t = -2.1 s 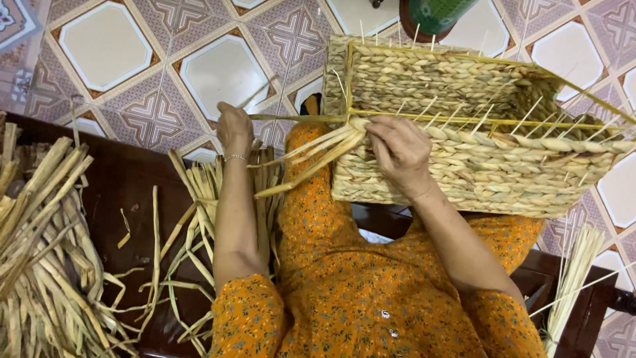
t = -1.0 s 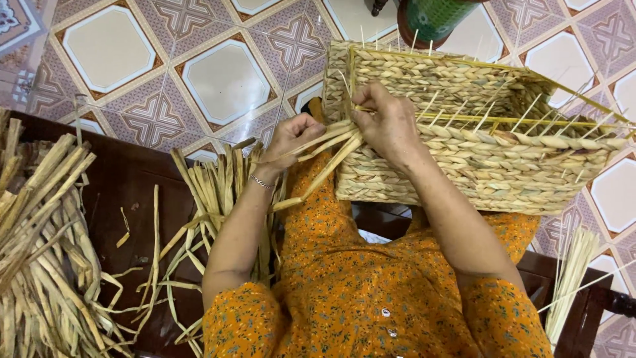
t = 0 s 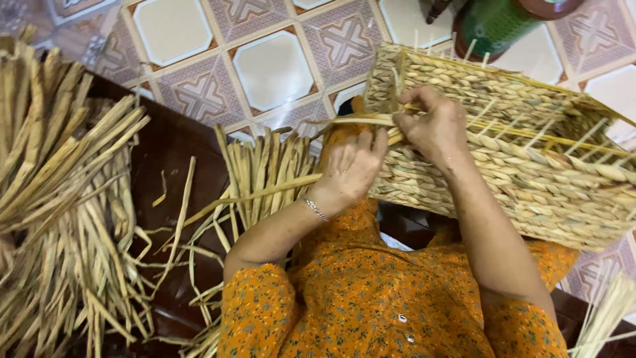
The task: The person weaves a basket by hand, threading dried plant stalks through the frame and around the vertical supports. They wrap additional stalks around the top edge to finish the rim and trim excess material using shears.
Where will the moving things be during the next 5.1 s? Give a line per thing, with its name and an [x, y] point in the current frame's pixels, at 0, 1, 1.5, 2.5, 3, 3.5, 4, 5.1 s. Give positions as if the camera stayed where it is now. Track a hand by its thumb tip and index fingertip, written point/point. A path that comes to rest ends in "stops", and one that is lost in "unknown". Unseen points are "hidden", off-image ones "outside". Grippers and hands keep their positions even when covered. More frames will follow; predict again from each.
woven basket with yellow frame: [492, 144] [562, 163] [551, 120] [489, 159] [507, 154] [494, 145] [504, 151] [526, 160]
left hand: [364, 157]/[376, 131] [366, 127]/[365, 114] [414, 122]/[395, 90] [459, 181]/[475, 176] [571, 182]/[555, 177] [547, 194]/[560, 189] [492, 179]/[487, 174] [571, 210]/[583, 202]
right hand: [398, 117]/[404, 103] [499, 93]/[504, 87] outside [599, 185]/[614, 179] [628, 205]/[635, 199] [575, 181]/[580, 177] [602, 186]/[593, 189] [626, 196]/outside

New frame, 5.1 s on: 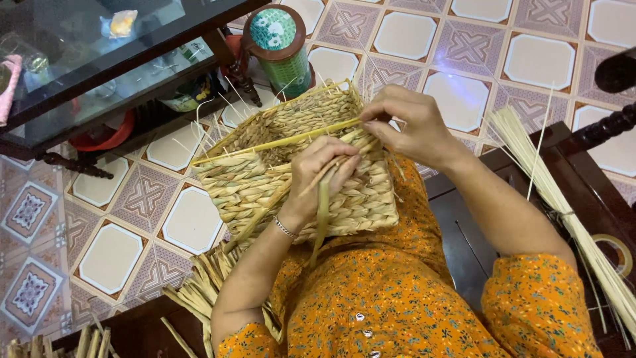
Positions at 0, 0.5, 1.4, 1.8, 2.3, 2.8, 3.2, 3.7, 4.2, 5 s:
woven basket with yellow frame: [298, 164] [301, 169] [300, 169] [301, 169] [302, 169] [301, 170] [305, 169] [300, 170] [306, 172] [306, 178]
thick tan dried stalk: hidden hidden hidden [321, 213] [335, 221] [339, 207] [250, 175] [325, 243] [358, 260] [397, 291]
left hand: [357, 158]/[355, 149] [340, 152]/[339, 135] [353, 170]/[357, 166] [309, 159]/[297, 145] [312, 187]/[310, 189] [332, 234]/[323, 213] [191, 174]/[186, 183] [279, 189]/[277, 162] [324, 200]/[343, 181] [331, 143]/[334, 148]
right hand: [367, 124]/[365, 117] [352, 148]/[350, 137] [352, 139]/[347, 132] [344, 160]/[344, 145] [344, 139]/[357, 147] [337, 141]/[335, 136] [349, 157]/[347, 151] [345, 167]/[360, 164] [348, 177]/[344, 161] [374, 192]/[374, 194]

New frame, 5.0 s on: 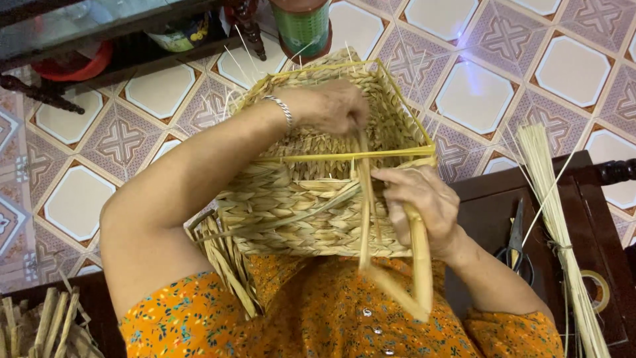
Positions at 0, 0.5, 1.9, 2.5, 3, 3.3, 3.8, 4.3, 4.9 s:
woven basket with yellow frame: [323, 164] [320, 167] [318, 158] [321, 150] [319, 142] [323, 143] [325, 145] [320, 139] [320, 139]
thick tan dried stalk: [397, 293] [352, 165] [328, 138] [307, 133] [275, 98] [292, 130] [298, 146] [366, 201] [437, 132]
left hand: [349, 127]/[351, 133] [314, 69]/[313, 53] [330, 140]/[325, 143] [310, 125]/[310, 137] [299, 132]/[305, 111] [329, 160]/[315, 140] [292, 143]/[286, 153] [353, 267]/[358, 240] [373, 230]/[362, 205]
right hand: [394, 191]/[394, 193] [384, 204]/[404, 215] [405, 151]/[399, 126] [408, 143]/[406, 109] [433, 136]/[431, 122] [394, 139]/[396, 117] [398, 139]/[402, 118] [400, 164]/[400, 160] [451, 138]/[445, 126]

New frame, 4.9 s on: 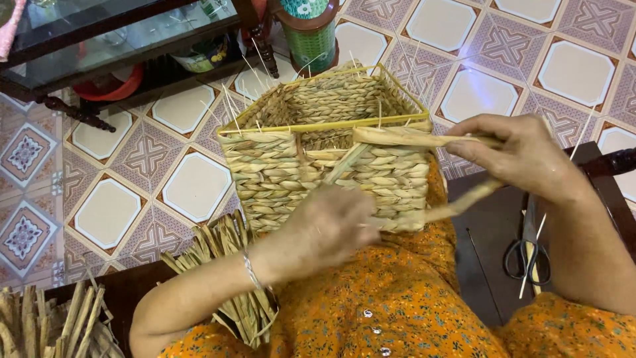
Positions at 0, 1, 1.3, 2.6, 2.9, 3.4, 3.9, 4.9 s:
thick tan dried stalk: [442, 141] [466, 137] [460, 143] [430, 177] [430, 178] [434, 179] hidden hidden
left hand: [379, 240]/[369, 215] [331, 143]/[325, 145] [321, 121]/[332, 116] [387, 127]/[391, 116] [382, 141]/[399, 115] [398, 107]/[392, 111] [357, 141]/[366, 123] [360, 147]/[364, 141]
right hand: [457, 147]/[451, 135] [510, 143]/[517, 146] [488, 156]/[494, 152] [384, 174]/[391, 149] [386, 172]/[391, 154] [392, 148]/[395, 144] [389, 150]/[396, 152] [399, 165]/[398, 172]

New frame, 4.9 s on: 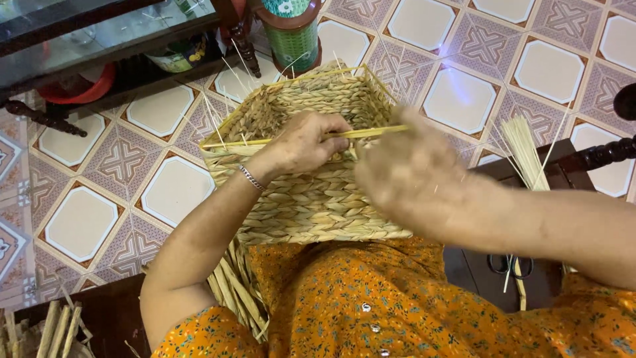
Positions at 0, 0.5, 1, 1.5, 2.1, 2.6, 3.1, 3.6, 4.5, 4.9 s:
thick tan dried stalk: hidden [406, 195] [397, 171] [414, 137] [401, 162] [396, 156] [416, 157] [416, 213] [419, 205] [419, 205]
left hand: [347, 147]/[352, 141] [350, 150]/[354, 142] [341, 150]/[363, 128] [371, 151]/[368, 139] [367, 131]/[357, 131] [366, 137]/[377, 125] [380, 146]/[375, 143] [378, 145]/[377, 146] [380, 150]/[388, 142] [380, 154]/[371, 156]
right hand: [388, 163]/[388, 170] [446, 177]/[451, 183] [404, 180]/[411, 174] [408, 137]/[408, 128] [400, 159]/[410, 163] [403, 171]/[414, 158] [414, 128]/[429, 113] [380, 180]/[396, 180] [414, 133]/[422, 128] [402, 141]/[429, 143]

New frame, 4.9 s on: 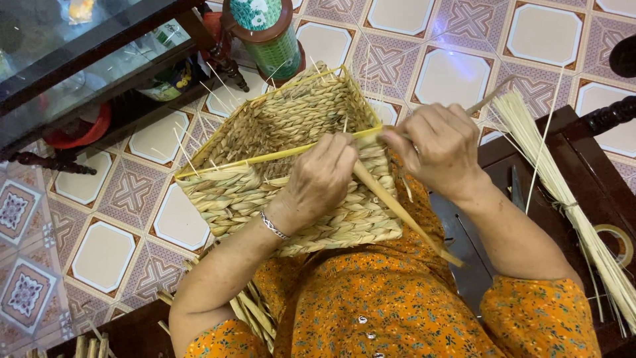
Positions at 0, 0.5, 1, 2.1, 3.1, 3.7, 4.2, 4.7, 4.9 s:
long yellowish dried stalk: hidden hidden hidden hidden [398, 163] [564, 242] [493, 152] [517, 125] [503, 136]
left hand: [357, 154]/[347, 158] [358, 140]/[350, 135] [357, 142]/[354, 131] [221, 280]/[217, 284] [338, 197]/[341, 187] [348, 135]/[335, 101] [348, 161]/[349, 149] [355, 156]/[352, 150] [348, 141]/[347, 145]
right hand: [378, 136]/[406, 135] [393, 144]/[397, 145] [379, 152]/[389, 132] [383, 125]/[391, 122] [425, 151]/[408, 145] [519, 83]/[504, 65] [376, 139]/[383, 131] [361, 137]/[380, 135] [371, 147]/[378, 135]

